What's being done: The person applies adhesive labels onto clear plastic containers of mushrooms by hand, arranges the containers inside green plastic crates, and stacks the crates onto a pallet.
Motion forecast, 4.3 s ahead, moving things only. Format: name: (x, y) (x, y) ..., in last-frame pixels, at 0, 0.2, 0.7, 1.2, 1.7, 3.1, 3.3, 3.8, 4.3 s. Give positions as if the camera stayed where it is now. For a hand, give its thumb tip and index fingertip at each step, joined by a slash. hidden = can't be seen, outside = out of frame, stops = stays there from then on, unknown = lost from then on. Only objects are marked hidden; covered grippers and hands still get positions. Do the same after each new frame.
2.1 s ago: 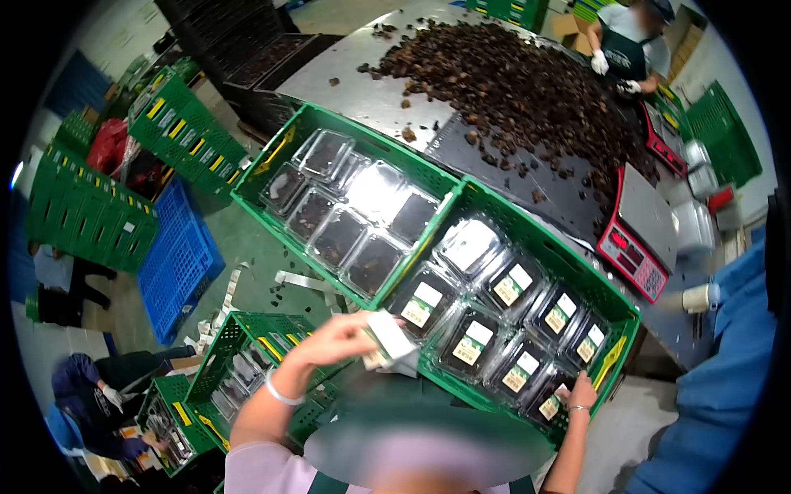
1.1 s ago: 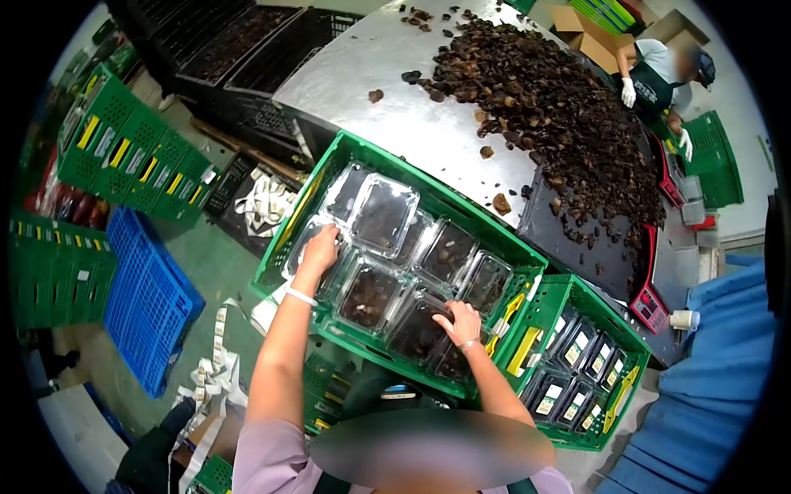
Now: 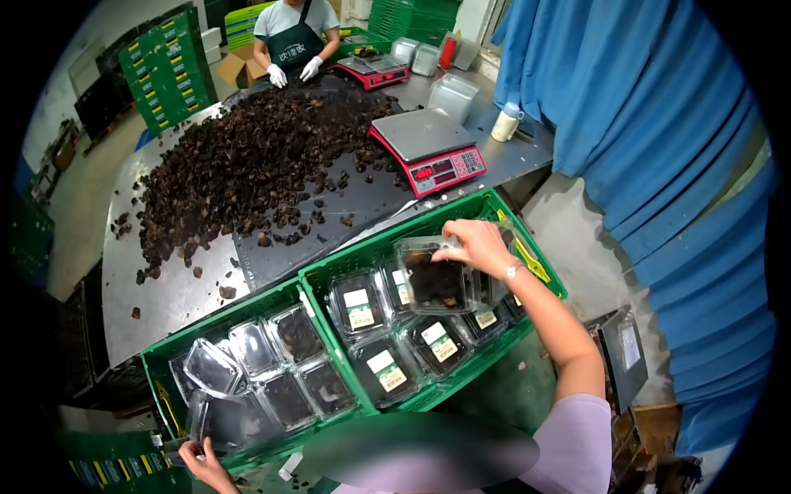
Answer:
long white strip of labels: hidden hidden hidden hidden (238, 461) (377, 442) (425, 415) (423, 446) (413, 456)
clear mushroom container: (435, 277) (451, 257) (448, 251) stops
clear mushroom container: (482, 282) (486, 246) (490, 236) (481, 234) stops
clear mushroom container: (222, 420) (256, 406) (425, 283) (401, 284) stops
clear mushroom container: (241, 430) (262, 428) (366, 293) hidden hidden (355, 299) stops
clear mushroom container: hidden hidden hidden (266, 357) (293, 336) (486, 313) stops
clear mushroom container: (213, 367) (213, 367) (213, 367) (213, 367) (209, 397) (321, 378) (424, 350) (446, 336) (436, 343)
clear mushroom container: hidden hidden hidden hidden hidden (303, 408) (417, 379) (417, 339) (393, 368)
left hand: (203, 440)/(194, 445) (242, 441)/(219, 439) (431, 313)/(418, 280) (221, 439)/(213, 433) (207, 423)/(194, 422) (308, 423)/(281, 416) (420, 376)/(393, 366) (405, 435)/(376, 412) (408, 441)/(382, 435)
right hand: (436, 258)/(453, 238) (450, 241)/(452, 222) (499, 280)/(498, 266) (268, 322)/(267, 308) (252, 328)/(268, 316) (508, 283)/(504, 253) (491, 338)/(472, 316) (460, 320)/(450, 293) (461, 320)/(434, 307)

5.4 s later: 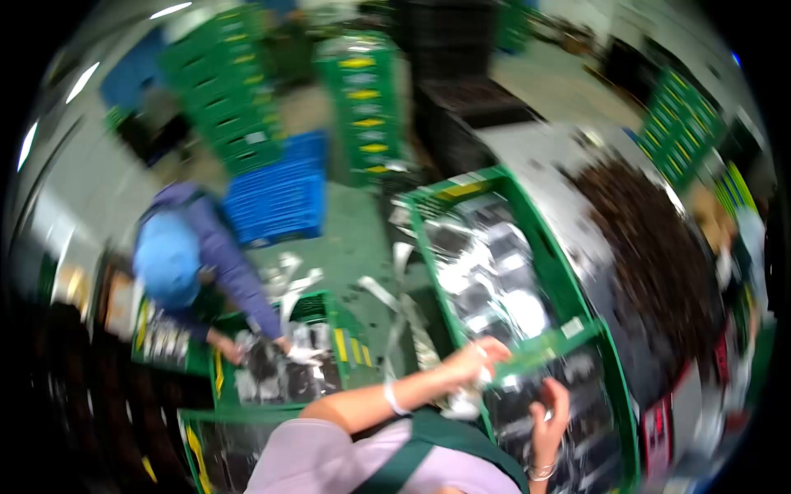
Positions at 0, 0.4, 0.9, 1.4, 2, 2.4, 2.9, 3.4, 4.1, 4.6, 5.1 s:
long white strip of labels: (462, 400) (451, 358) (476, 362) (514, 401) (522, 420) (517, 444) (536, 444) (512, 450) (503, 451) (468, 425) (349, 412)
green and white label: hidden hidden (472, 368) (564, 373) (582, 367) stops
green and white label: hidden hidden hidden hidden (513, 421) (599, 411) (591, 416) stops
green and white label: hidden hidden hidden hidden hidden hidden (522, 437) (603, 450) stops
green and white label: hidden hidden hidden hidden hidden hidden hidden hidden hidden (556, 400) (519, 401)
left hand: (500, 353)/(506, 355) (452, 346)/(460, 334) (479, 354)/(475, 352) (520, 407)/(530, 391) (525, 410)/(513, 411) (523, 442)/(520, 439) (526, 448)/(527, 443) (512, 448)/(516, 446) (492, 453)/(499, 449) (464, 423)/(473, 415) (344, 405)/(352, 399)
right hand: (528, 405)/(550, 383) (470, 335)/(471, 340) (494, 358)/(495, 361) (582, 370)/(584, 372) (544, 415)/(544, 416) (608, 408)/(619, 407) (566, 443)/(565, 442) (578, 446)/(593, 436) (611, 462)/(634, 455) (568, 403)/(570, 406) (539, 403)/(563, 382)

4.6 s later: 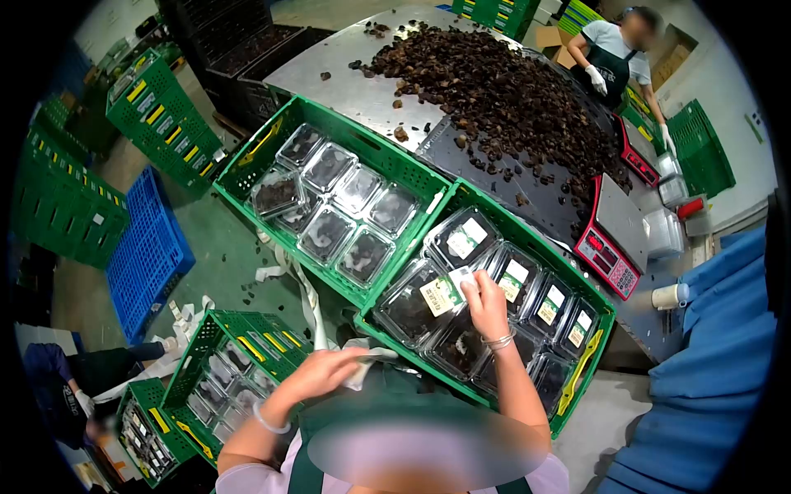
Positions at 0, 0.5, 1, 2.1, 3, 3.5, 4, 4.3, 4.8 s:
long white strip of labels: (363, 367) (264, 413) outside (422, 367) (460, 370) (461, 390) (488, 385) (443, 378) (282, 283)
green and white label: (446, 291) (417, 307) stops
green and white label: hidden hidden hidden hidden hidden hidden (556, 355) (548, 389) hidden
left hand: (357, 367)/(364, 354) (255, 410)/(260, 399) (119, 491)/(104, 483) (409, 375)/(408, 369) (451, 376)/(462, 371) (466, 387)/(462, 380) (476, 388)/(474, 379) (437, 383)/(441, 380) (277, 277)/(282, 265)
right hand: (461, 288)/(468, 290) (438, 300)/(448, 266) (416, 274)/(421, 247) (488, 319)/(497, 316) (509, 361)/(524, 350) (545, 358)/(541, 357) (568, 356)/(566, 358) (546, 390)/(561, 378) (423, 216)/(431, 201)

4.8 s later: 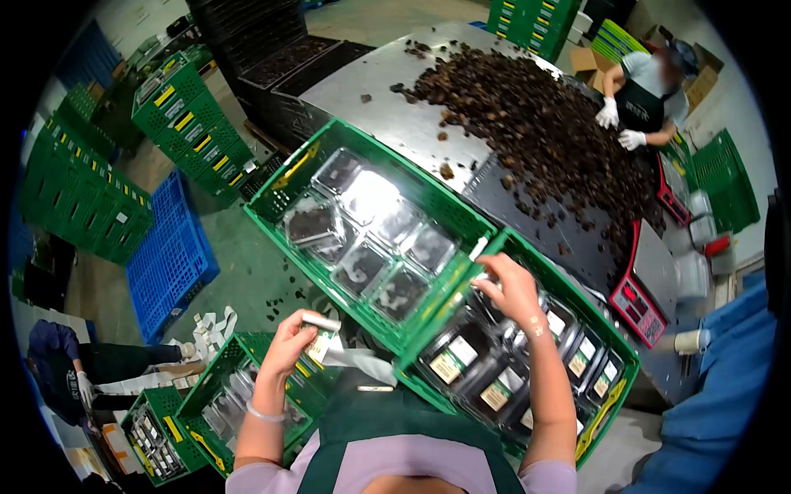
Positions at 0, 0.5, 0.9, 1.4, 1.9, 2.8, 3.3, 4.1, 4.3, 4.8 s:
long white strip of labels: (321, 338) (263, 234) (281, 249) (333, 299) (436, 382) (413, 401) (430, 397) (456, 432) (460, 427) (494, 440)
clear mushroom container: (311, 224) (311, 224) (316, 227) (315, 197) (499, 339) (502, 348) stops
clear mushroom container: (339, 172) (339, 172) (340, 167) (426, 173) (575, 379) (582, 364) stops
clear mushroom container: hidden hidden hidden (413, 222) (577, 401) (602, 402) stops
green and white label: hidden hidden hidden hidden hidden (412, 405) (516, 345) (509, 350) stops
left hand: (317, 332)/(322, 319) (258, 210)/(256, 214) (306, 223)/(302, 212) (290, 209)/(284, 202) (478, 336)/(471, 334) (417, 392)/(406, 391) (431, 394)/(433, 387) (446, 431)/(456, 432) (455, 427)/(457, 426) (504, 431)/(499, 429)
right hand: (474, 281)/(482, 264) (360, 175)/(371, 163) (349, 160)/(367, 156) (456, 175)/(479, 166) (605, 369)/(617, 361) (432, 392)/(435, 387) (517, 346)/(536, 337) (586, 368)/(600, 359) (576, 375)/(598, 359) (505, 440)/(508, 437)

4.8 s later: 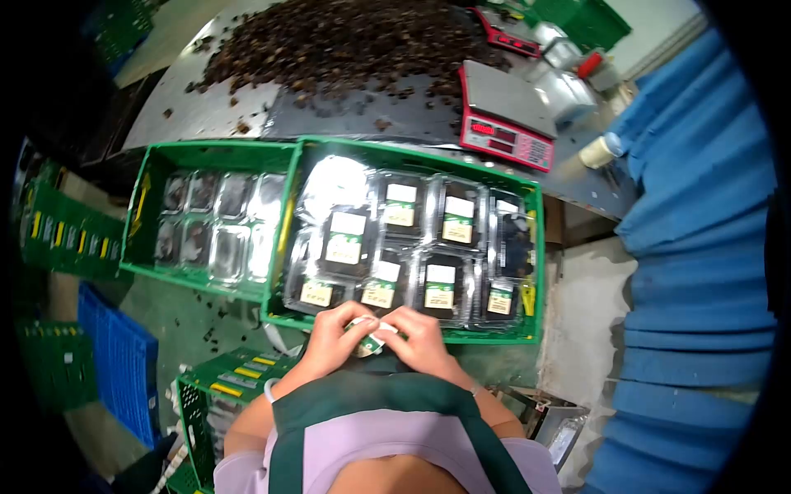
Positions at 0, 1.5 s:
green and white label: (371, 338) (502, 256)
left hand: (372, 321)/(369, 321) (348, 337)/(347, 330)
right hand: (382, 331)/(385, 325) (400, 460)/(395, 444)

